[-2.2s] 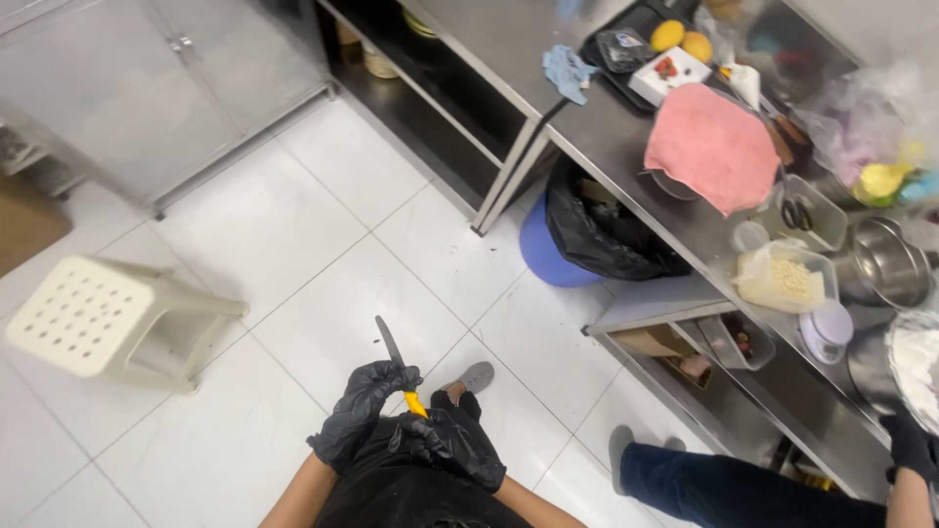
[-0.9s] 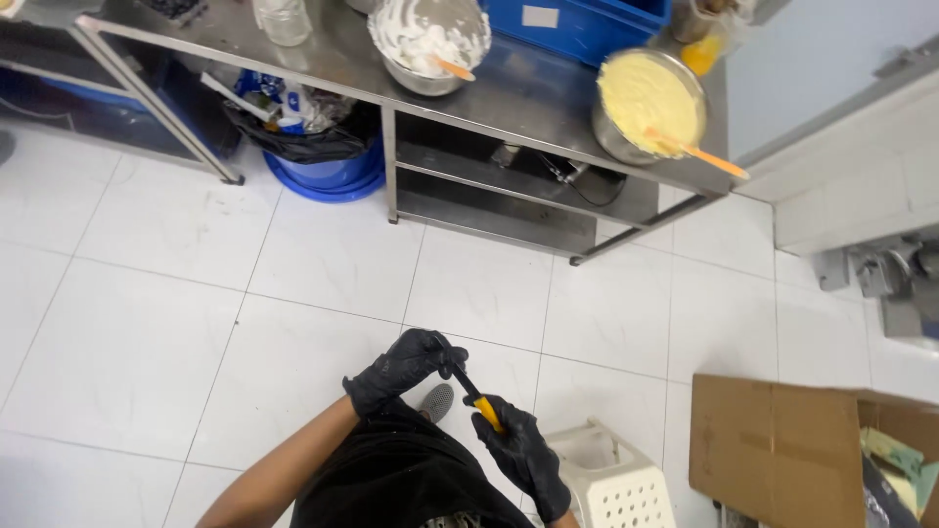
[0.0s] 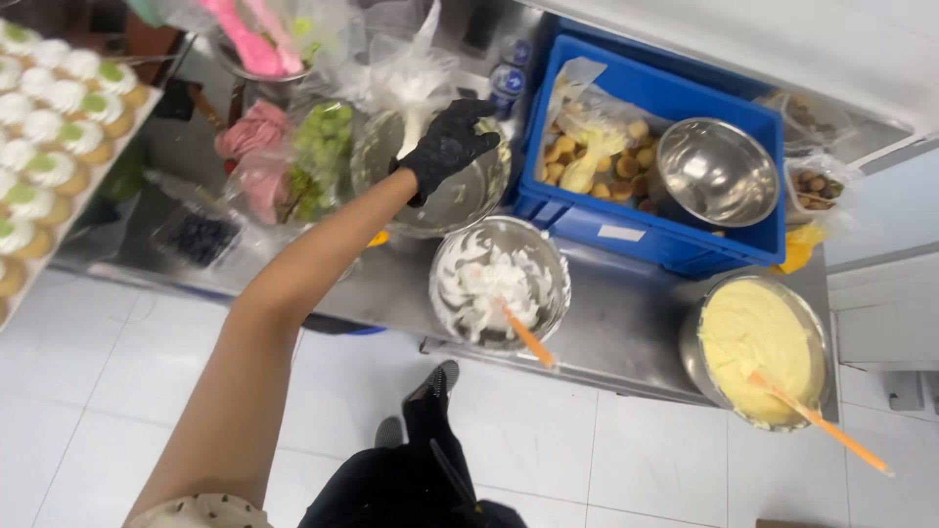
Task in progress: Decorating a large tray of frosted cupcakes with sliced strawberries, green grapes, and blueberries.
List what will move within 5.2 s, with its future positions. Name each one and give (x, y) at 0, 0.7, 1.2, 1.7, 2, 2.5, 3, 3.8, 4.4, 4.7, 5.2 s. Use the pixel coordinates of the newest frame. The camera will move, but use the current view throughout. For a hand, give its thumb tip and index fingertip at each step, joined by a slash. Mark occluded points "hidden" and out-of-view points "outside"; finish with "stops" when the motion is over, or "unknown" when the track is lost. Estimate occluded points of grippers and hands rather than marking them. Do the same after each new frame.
yellow-handled knife: hidden hidden (434, 382) (287, 319) (292, 276) (286, 282) (294, 317) (319, 331) (305, 320) (303, 317) (213, 318)
small plastic blueberry tub: (506, 85) (476, 153) (445, 224) (242, 311) (263, 284) (256, 273) (254, 282) stops
small clear lid with white label: (508, 78) (479, 150) (451, 222) (246, 309) (265, 282) (221, 258) (174, 233) (171, 248) stops
left hand: (492, 142)/(491, 108) (500, 21)/(516, 6) (450, 224)/(459, 180) (253, 325)/(245, 277) (277, 303)/(265, 250) (245, 277)/(232, 238) (198, 260)/(140, 231) (301, 284)/(302, 279) (316, 276)/(318, 275) (315, 278)/(317, 275) (173, 319)/(188, 318)

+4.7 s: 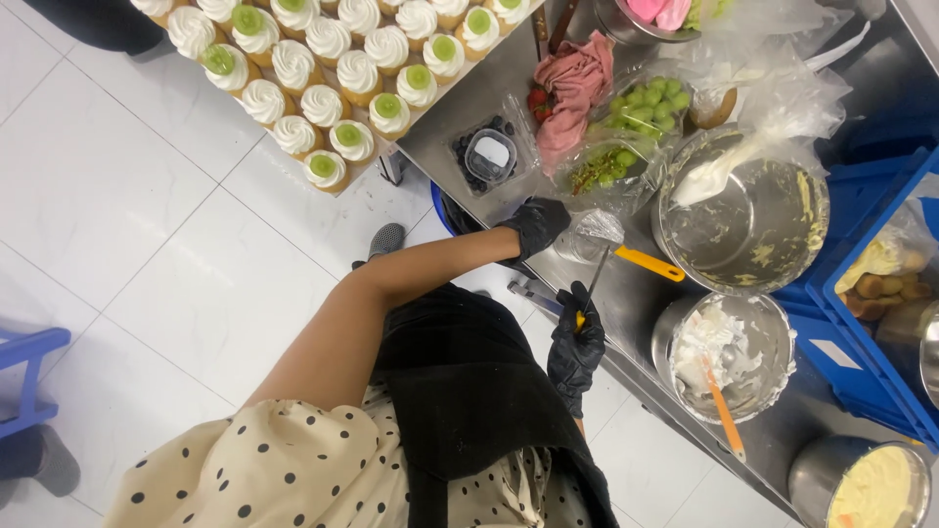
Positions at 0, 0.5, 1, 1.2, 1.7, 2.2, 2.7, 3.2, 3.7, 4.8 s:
yellow-handled knife: (590, 296) (556, 280) (488, 232) (446, 194) (426, 208) (400, 243) (198, 90) (184, 68) (300, 71) (568, 345)
blueberry: hidden hidden hidden (433, 194) (409, 183) hidden hidden hidden hidden (254, 103)
left hand: (553, 227)/(554, 225) (533, 268)/(536, 268) (417, 220)/(443, 200) (388, 183)/(418, 148) (379, 172)/(399, 120) (300, 111)/(306, 49) (246, 133)/(228, 90) (181, 121)/(157, 94) (58, 36)/(58, 25) (537, 227)/(545, 217)
right hand: (567, 311)/(577, 291) (535, 288)/(555, 272) (439, 239)/(466, 218) (444, 214)/(456, 169) (433, 216)/(425, 197) (414, 264)/(415, 214) (242, 123)/(146, 1) (225, 99)/(136, 6) (314, 106)/(286, 14) (552, 350)/(566, 323)

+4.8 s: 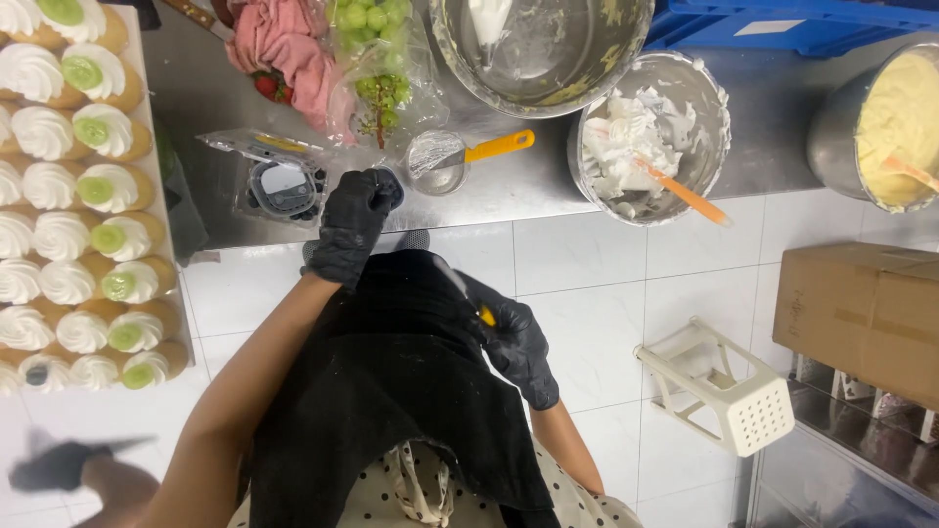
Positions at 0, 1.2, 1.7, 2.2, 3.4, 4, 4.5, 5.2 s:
yellow-handled knife: (472, 301) (264, 375) (56, 375) outside (309, 307) (382, 287) (410, 279) (273, 333)
blueberry: hidden (179, 358) hidden hidden (1, 339) stops
left hand: (386, 197)/(383, 182) (155, 389)/(144, 306) (110, 368)/(80, 332) outside (316, 188)/(344, 149) (404, 169)/(404, 171) (334, 250)/(338, 222) (192, 356)/(186, 292)
right hand: (460, 322)/(458, 282) (253, 385)/(270, 295) (65, 367)/(6, 333) (6, 368)/outside (318, 329)/(306, 311) (373, 320)/(364, 299) (406, 293)/(383, 249) (274, 353)/(261, 301)

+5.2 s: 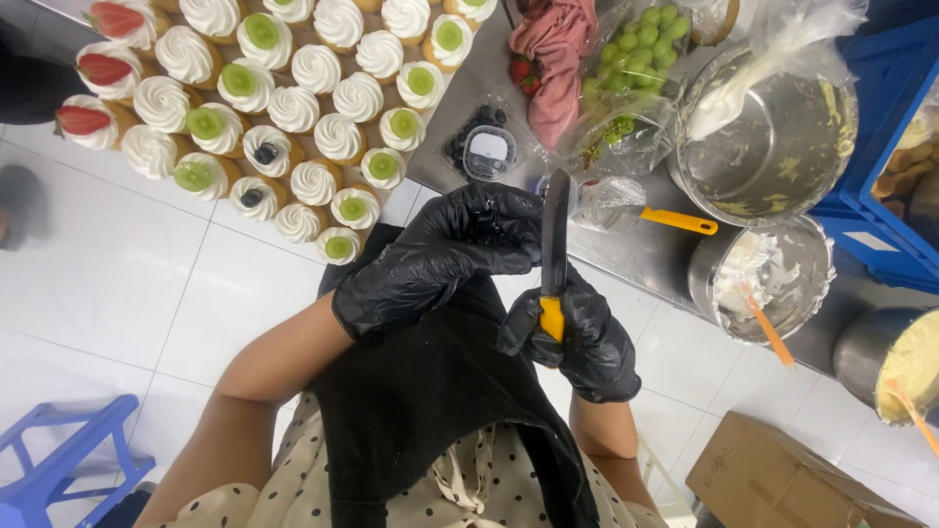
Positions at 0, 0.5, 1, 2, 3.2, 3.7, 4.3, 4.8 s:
yellow-handled knife: (552, 276) (508, 284) (503, 287) (267, 94) (741, 330) (744, 312) (718, 302) (713, 299)
blueberry: (533, 254) (486, 245) (400, 174) hidden (294, 91) stops
left hand: (511, 262)/(533, 209) (458, 265)/(476, 205) (352, 193)/(345, 144) (213, 205)/(213, 162) (548, 190)/(550, 191) (554, 190)/(556, 188) (548, 181)/(554, 171) (561, 163)/(558, 152)
right hand: (577, 294)/(527, 243) (539, 298)/(492, 252) (485, 312)/(466, 258) (296, 127)/(235, 47) (698, 326)/(729, 296) (703, 313)/(732, 279) (679, 311)/(707, 274) (675, 306)/(699, 271)

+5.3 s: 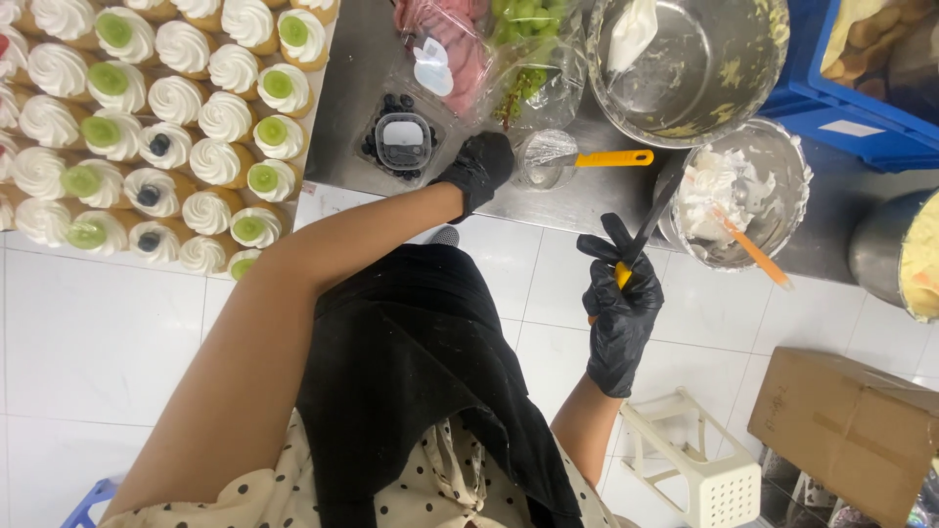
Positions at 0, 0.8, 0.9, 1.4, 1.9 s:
yellow-handled knife: (637, 246) (474, 244) (455, 249) (396, 273) (352, 302)
blueberry: hidden (437, 215) (411, 225) (358, 251) (272, 279)
left hand: (497, 169)/(499, 160) (417, 226)/(421, 188) (398, 239)/(397, 194) (347, 265)/(336, 227) (274, 298)/(242, 269)
right hand: (596, 266)/(611, 228) (501, 255)/(464, 213) (478, 261)/(444, 221) (410, 286)/(390, 229) (356, 313)/(348, 261)

